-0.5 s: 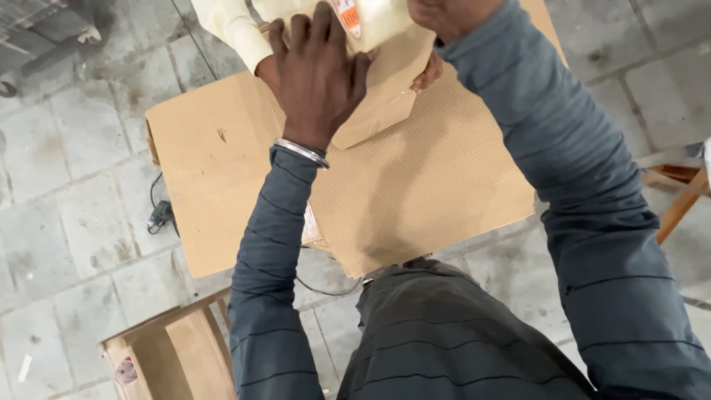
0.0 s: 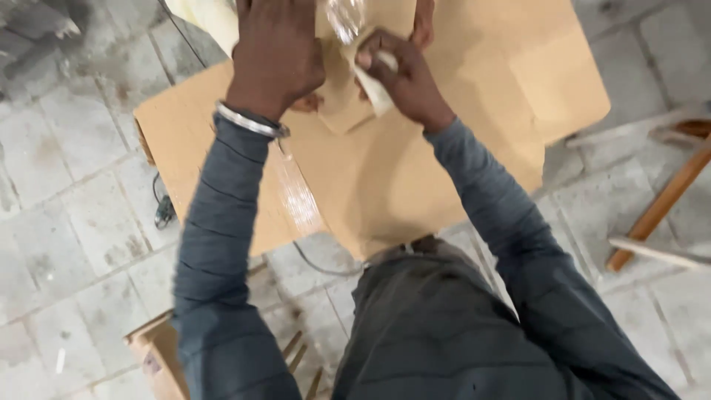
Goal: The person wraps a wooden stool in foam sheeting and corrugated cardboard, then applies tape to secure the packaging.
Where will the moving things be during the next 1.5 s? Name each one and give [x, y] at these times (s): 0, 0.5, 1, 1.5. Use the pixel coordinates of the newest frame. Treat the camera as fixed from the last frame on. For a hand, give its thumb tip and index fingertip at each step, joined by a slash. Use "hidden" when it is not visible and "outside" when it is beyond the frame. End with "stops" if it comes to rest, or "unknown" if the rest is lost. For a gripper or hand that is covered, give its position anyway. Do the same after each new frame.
roll of clear packing tape: [375, 78] [383, 144] [388, 159] [390, 144]
left hand: [318, 40]/outside [338, 91]/[367, 33] [387, 127]/[392, 113] [395, 101]/[394, 101]
right hand: [361, 60]/[364, 65] [379, 141]/[393, 114] [377, 131]/[385, 109] [393, 127]/[393, 119]

